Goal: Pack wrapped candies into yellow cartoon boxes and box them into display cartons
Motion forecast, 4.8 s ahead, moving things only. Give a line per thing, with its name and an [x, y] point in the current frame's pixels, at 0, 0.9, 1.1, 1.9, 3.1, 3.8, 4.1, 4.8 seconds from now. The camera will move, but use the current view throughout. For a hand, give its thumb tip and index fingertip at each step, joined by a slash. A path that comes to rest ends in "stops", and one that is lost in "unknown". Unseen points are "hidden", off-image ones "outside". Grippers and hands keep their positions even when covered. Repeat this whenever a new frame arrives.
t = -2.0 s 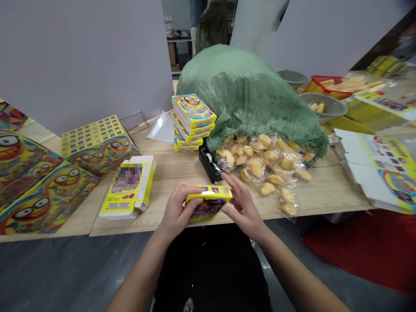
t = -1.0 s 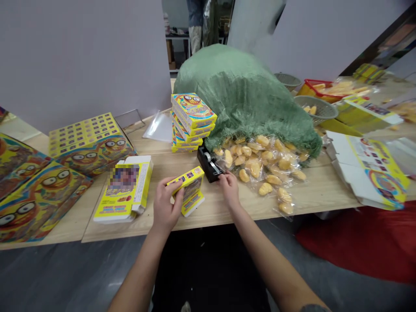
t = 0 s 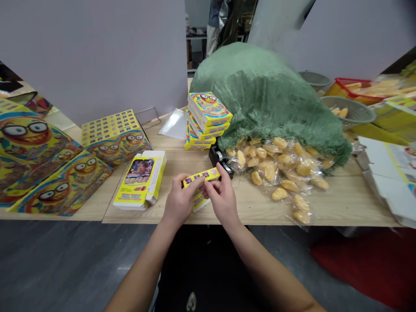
yellow cartoon candy box: [201, 186] [193, 194] [193, 194] [193, 194] [194, 193] [194, 192] [194, 190] [211, 190]
wrapped yellow candy: [300, 203] [300, 203] [299, 189] [256, 201] [224, 196] hidden hidden hidden
wrapped yellow candy: [302, 217] [302, 217] [312, 200] [314, 185] [222, 206] hidden hidden hidden
left hand: [194, 189]/[202, 179] [243, 208]/[246, 201] [285, 204]/[290, 197] [239, 201]/[246, 198] [214, 216]/[211, 186] [214, 215]/[211, 184] [212, 214]/[211, 184] [262, 190]/[263, 190]
right hand: [205, 183]/[215, 165] [285, 203]/[301, 195] [303, 210]/[306, 200] [301, 192]/[301, 183] [216, 206]/[213, 201] [215, 201]/[212, 189] [211, 192]/[204, 193] [283, 174]/[281, 176]

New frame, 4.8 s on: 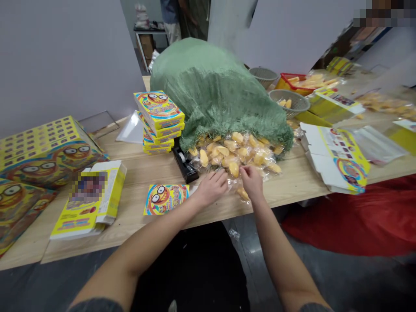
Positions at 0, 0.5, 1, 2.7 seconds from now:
left hand: [224, 187]/[226, 186] [217, 195]/[222, 178] [226, 134]/[225, 127] [239, 170]/[240, 162]
right hand: [240, 168]/[240, 170] [245, 185]/[247, 181] [277, 142]/[283, 128] unknown

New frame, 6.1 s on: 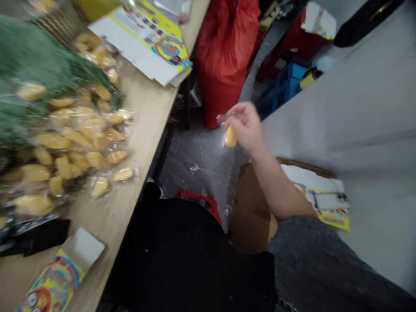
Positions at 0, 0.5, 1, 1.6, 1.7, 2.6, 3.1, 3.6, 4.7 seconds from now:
yellow cartoon candy box: [57, 279] [57, 279] [57, 279] [57, 279] [57, 279] [65, 293] [68, 292] [68, 308] outside
wrapped yellow candy: hidden hidden outside [99, 232] [97, 231] [80, 259] [66, 268] hidden hidden
wrapped yellow candy: hidden hidden [154, 159] [1, 231] [10, 233] [90, 267] [78, 272] hidden hidden
right hand: [227, 118]/[229, 113] outside [152, 158]/[157, 148] [1, 231]/outside [16, 233]/[16, 195] [99, 259]/[86, 264] [74, 264]/[72, 259] outside/[32, 304] outside

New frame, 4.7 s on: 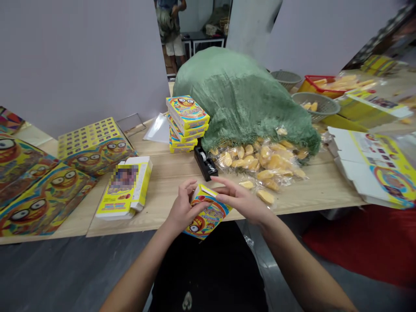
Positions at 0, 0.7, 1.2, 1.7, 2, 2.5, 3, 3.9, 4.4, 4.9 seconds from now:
yellow cartoon candy box: [206, 212] [205, 213] [207, 218] [184, 192] [183, 190] [186, 184] [185, 181] [185, 182] [186, 183] [172, 135]
left hand: [206, 203]/[194, 183] [204, 201]/[203, 179] [201, 200]/[207, 191] [180, 199]/[178, 193] [176, 200]/[177, 194] [180, 195]/[188, 184] [180, 192]/[186, 181] [179, 191]/[182, 187] [177, 191]/[176, 179] [143, 189]/[137, 177]
right hand: [215, 195]/[207, 184] [217, 197]/[209, 190] [220, 202]/[211, 191] [203, 198]/[194, 194] [202, 200]/[195, 193] [216, 165]/[216, 168] unknown

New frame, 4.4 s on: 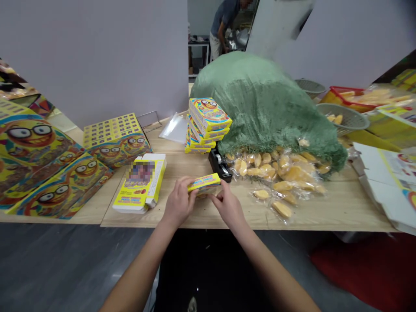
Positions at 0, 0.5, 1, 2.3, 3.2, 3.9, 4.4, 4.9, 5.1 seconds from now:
yellow cartoon candy box: [204, 185] [200, 136] [216, 106] stops
yellow cartoon candy box: [140, 179] [136, 181] [135, 168] [222, 208] [211, 220] [211, 231] [213, 227] [212, 226] [212, 238]
left hand: [195, 191]/[195, 179] [158, 185]/[153, 172] [149, 195]/[153, 177] [217, 206]/[194, 176] [213, 200]/[197, 186] [215, 204]/[217, 184] [209, 196]/[212, 189] [209, 198]/[211, 192] [210, 202]/[213, 197]
right hand: [212, 192]/[219, 175] [216, 131]/[219, 124] unknown

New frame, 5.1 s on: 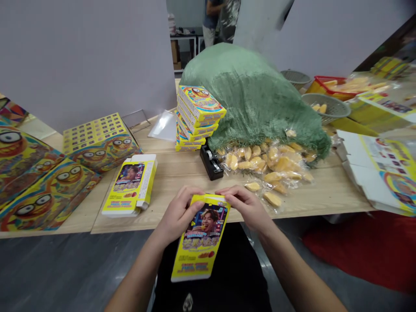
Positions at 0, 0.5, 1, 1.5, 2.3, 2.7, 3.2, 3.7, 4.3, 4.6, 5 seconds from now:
yellow cartoon candy box: [202, 237] [208, 201] [194, 183] [188, 179] [196, 181] [198, 181] [187, 182] [190, 181] [192, 180] stops
left hand: [200, 201]/[203, 195] [193, 196]/[196, 191] [184, 193]/[189, 186] [182, 188]/[183, 180] [187, 190]/[190, 182] [191, 190]/[193, 182] [183, 184]/[186, 177] [183, 184]/[183, 179] [185, 186]/[183, 185] [187, 187]/[184, 186] [187, 188]/[186, 181]
right hand: [226, 196]/[221, 200] [226, 195]/[225, 182] [216, 163]/[216, 167] [220, 171]/[222, 174] [223, 175]/[224, 178] [223, 179]/[224, 183] [220, 180]/[222, 185] [220, 189]/[218, 191] [199, 181]/[198, 183] [199, 177]/[197, 179] [199, 185]/[199, 188]

